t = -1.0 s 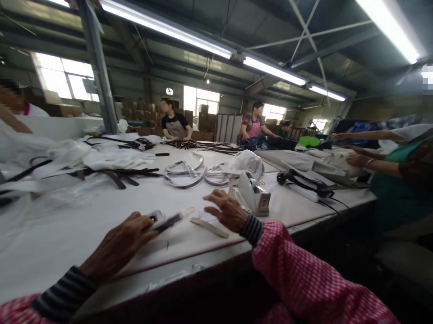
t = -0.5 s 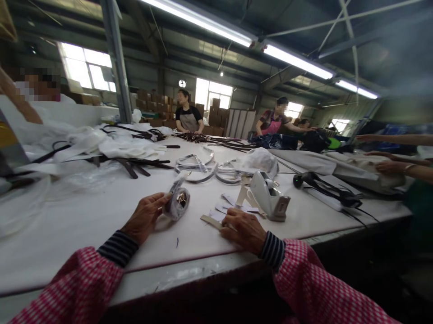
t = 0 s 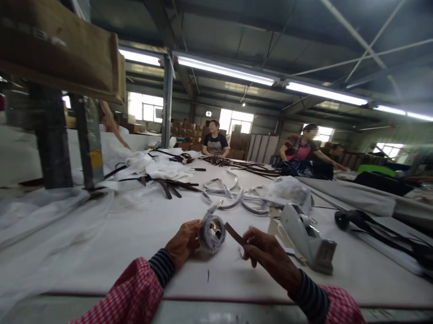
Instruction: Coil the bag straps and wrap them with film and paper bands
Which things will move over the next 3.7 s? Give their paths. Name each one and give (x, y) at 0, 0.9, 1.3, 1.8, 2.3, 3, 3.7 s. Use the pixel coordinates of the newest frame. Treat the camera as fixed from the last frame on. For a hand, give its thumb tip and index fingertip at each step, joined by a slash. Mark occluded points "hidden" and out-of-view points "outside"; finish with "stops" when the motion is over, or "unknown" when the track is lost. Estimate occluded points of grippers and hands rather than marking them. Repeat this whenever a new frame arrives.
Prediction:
film-wrapped coiled strap: (214, 232) (212, 234) (212, 232) (207, 225) (207, 234) (209, 241) (208, 238)
tan paper band: (238, 238) (222, 240) (217, 234) (214, 249) (216, 245) hidden hidden
left hand: (209, 221)/(214, 226) (209, 221)/(212, 225) (211, 224)/(212, 228) (213, 226)/(210, 232) (213, 250)/(210, 254) (212, 252)/(212, 236) (213, 253)/(214, 247)
right hand: (246, 248)/(245, 249) (221, 243)/(214, 242) (218, 238)/(214, 232) (223, 254)/(214, 253) (218, 251)/(216, 257) (215, 243)/(213, 240) (212, 243)/(211, 244)

